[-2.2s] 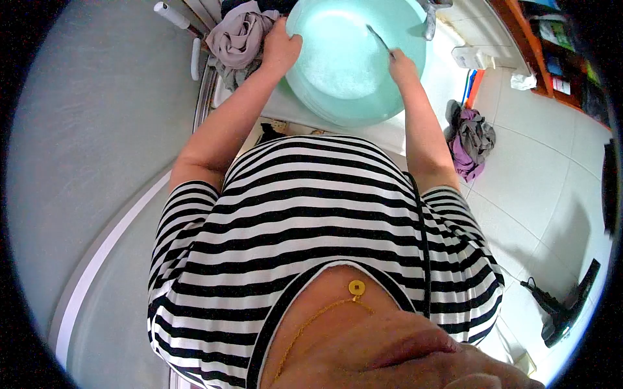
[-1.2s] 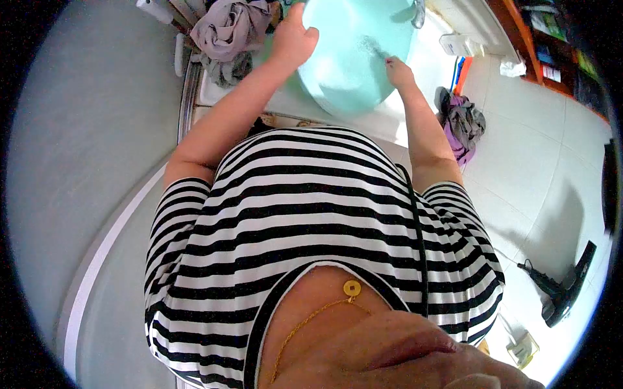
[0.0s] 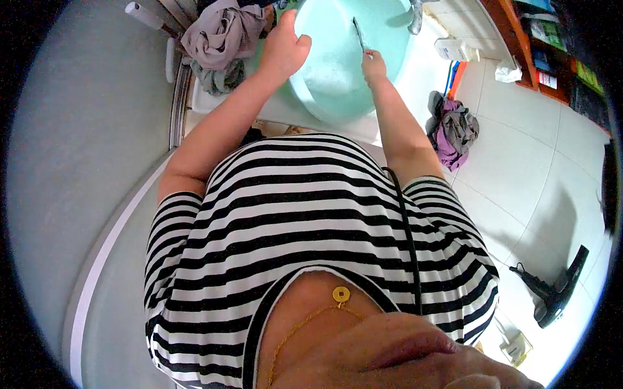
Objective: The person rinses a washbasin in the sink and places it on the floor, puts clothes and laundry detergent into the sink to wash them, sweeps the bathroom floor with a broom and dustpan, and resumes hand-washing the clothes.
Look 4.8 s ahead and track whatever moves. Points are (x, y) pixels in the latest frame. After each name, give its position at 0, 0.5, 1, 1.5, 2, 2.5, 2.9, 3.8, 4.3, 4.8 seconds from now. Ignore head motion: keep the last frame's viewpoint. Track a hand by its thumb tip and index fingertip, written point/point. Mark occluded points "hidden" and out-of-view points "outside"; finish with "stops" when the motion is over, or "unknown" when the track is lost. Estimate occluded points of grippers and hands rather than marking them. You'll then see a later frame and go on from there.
mint green plastic washbasin: (350, 53) (349, 53) (351, 53) (347, 55) (346, 54) (345, 51) (344, 59) (378, 75) (375, 66) (423, 96)
black long-handled scrub brush: (361, 38) (365, 36) (368, 54) (369, 66) (344, 20) (358, 29) (321, 34) (383, 85) (423, 96) (501, 115)
left hand: (303, 32)/(297, 10) (301, 32)/(292, 11) (302, 31)/(291, 8) (296, 33)/(288, 12) (292, 36)/(285, 17) (289, 30)/(282, 9) (288, 37)/(281, 15) (368, 31)/(363, 10) (340, 9)/(333, 4) (358, 77)/(351, 59)
right hand: (364, 51)/(366, 48) (369, 49)/(370, 46) (368, 58)/(366, 60) (372, 81)/(374, 79) (353, 40)/(356, 37) (366, 46)/(367, 41) (333, 52)/(334, 46) (393, 98)/(391, 89) (420, 95)/(419, 98) (493, 119)/(497, 108)

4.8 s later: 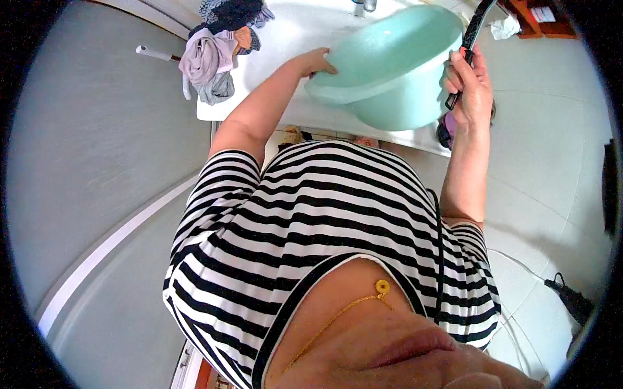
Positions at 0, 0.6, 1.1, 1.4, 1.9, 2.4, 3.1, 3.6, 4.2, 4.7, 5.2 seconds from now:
mint green plastic washbasin: (389, 67) (394, 85) (391, 87) (382, 74) (331, 58) (300, 61) (282, 62) (287, 67) (295, 65) (298, 63) (308, 65)
black long-handled scrub brush: (467, 47) (448, 16) (446, 14) (471, 71) (436, 43) (411, 24) (383, 52) (394, 43) (396, 6) (401, 8) (399, 10)
left hand: (335, 70)/(332, 56) (351, 90)/(353, 92) (353, 87)/(355, 88) (315, 59)/(316, 63) (258, 51)/(260, 48) (220, 65)/(217, 56) (198, 71)/(196, 64) (203, 72)/(202, 65) (216, 70)/(211, 61) (221, 63)/(215, 54) (233, 60)/(225, 54)
right hand: (456, 54)/(462, 42) (452, 23)/(448, 6) (460, 21)/(449, 3) (478, 74)/(473, 64) (443, 58)/(445, 51) (412, 34)/(412, 28) (392, 60)/(385, 54) (402, 56)/(401, 50) (406, 13)/(402, 4) (417, 16)/(412, 11) outside

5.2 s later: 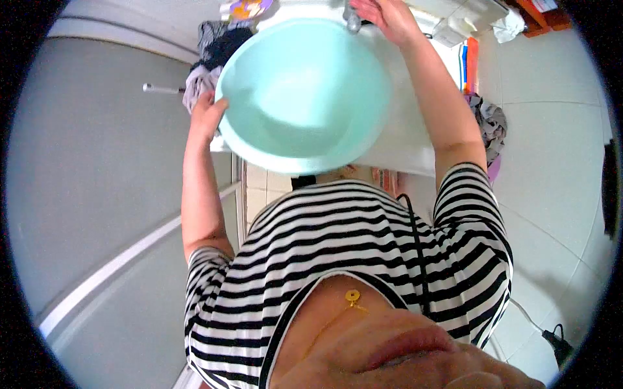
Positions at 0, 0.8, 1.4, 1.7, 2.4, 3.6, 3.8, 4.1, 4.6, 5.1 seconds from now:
mint green plastic washbasin: (303, 95) (331, 81) (344, 81) (344, 81) (337, 75) (309, 73) (304, 73) (295, 63) (298, 77) (285, 78)
left hand: (224, 99)/(219, 91) (266, 78)/(262, 76) (341, 47)/(339, 49) (379, 44)/(376, 52) (269, 46)/(269, 51) unknown
right hand: outside (338, 33)/(333, 39) (357, 48)/(352, 44) (412, 54)/(410, 48) (415, 61)/(413, 59) unknown

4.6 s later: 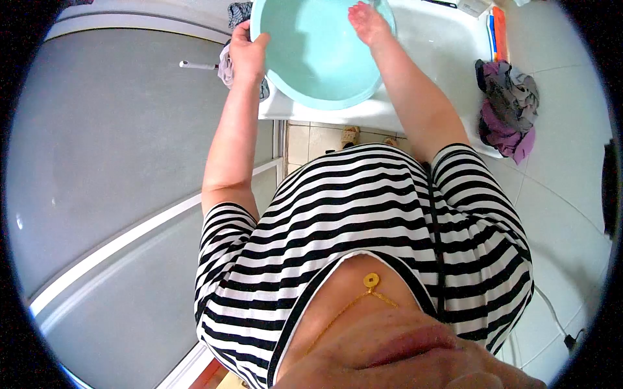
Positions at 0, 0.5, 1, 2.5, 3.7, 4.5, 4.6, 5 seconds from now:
mint green plastic washbasin: (322, 44) (310, 45) (347, 46) (385, 52) (418, 59) (413, 57) (403, 59) (388, 66)
left hand: (267, 30)/(258, 21) (253, 38)/(241, 30) (274, 48)/(274, 40) (398, 74)/(406, 47) (424, 81)/(435, 50) (353, 39)/(355, 41) (334, 31)/(339, 36) (300, 26)/(308, 22)
right hand: (357, 11)/(351, 8) (331, 97)/(326, 81) (419, 39)/(417, 35) (400, 12)/outside (473, 27)/(481, 11) (465, 22)/(474, 16) (465, 30)/(469, 26) (465, 83)/(460, 82)

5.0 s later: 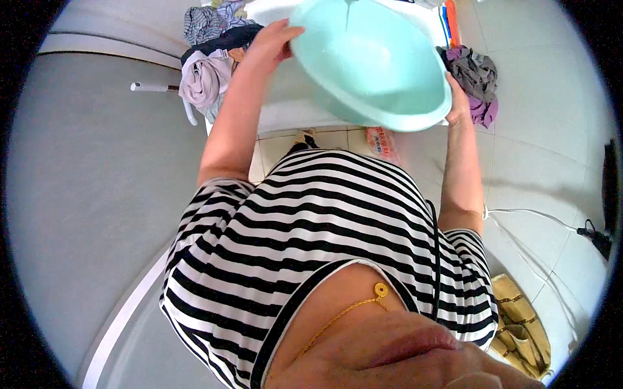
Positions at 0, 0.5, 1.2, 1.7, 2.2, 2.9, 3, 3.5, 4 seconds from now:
mint green plastic washbasin: (370, 61) (331, 48) (327, 41) (348, 49) (387, 40) (369, 39) (372, 41) (414, 89) (431, 70)
left hand: (297, 24)/(299, 21) (275, 4)/outside outside (277, 22)/(270, 15) outside outside outside (352, 79)/(339, 73) (371, 20)/(368, 8)
right hand: (445, 70)/(435, 69) (384, 50)/(384, 44) (337, 71)/(331, 72) (422, 53)/(412, 53) (445, 57)/(450, 47) (439, 52)/(440, 44) (447, 57)/(446, 50) (476, 136)/(479, 122) (443, 114)/(439, 109)

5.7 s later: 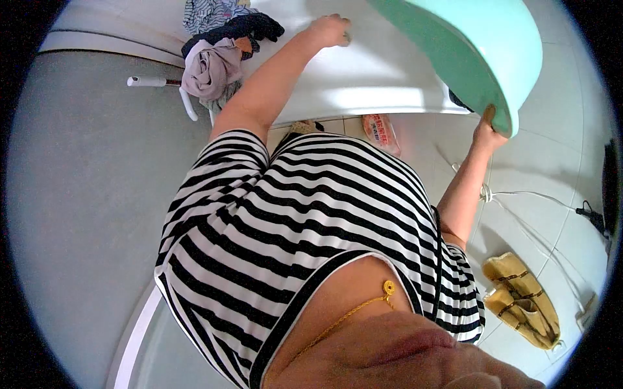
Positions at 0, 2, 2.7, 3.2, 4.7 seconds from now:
mint green plastic washbasin: (469, 51) hidden (275, 236) stops

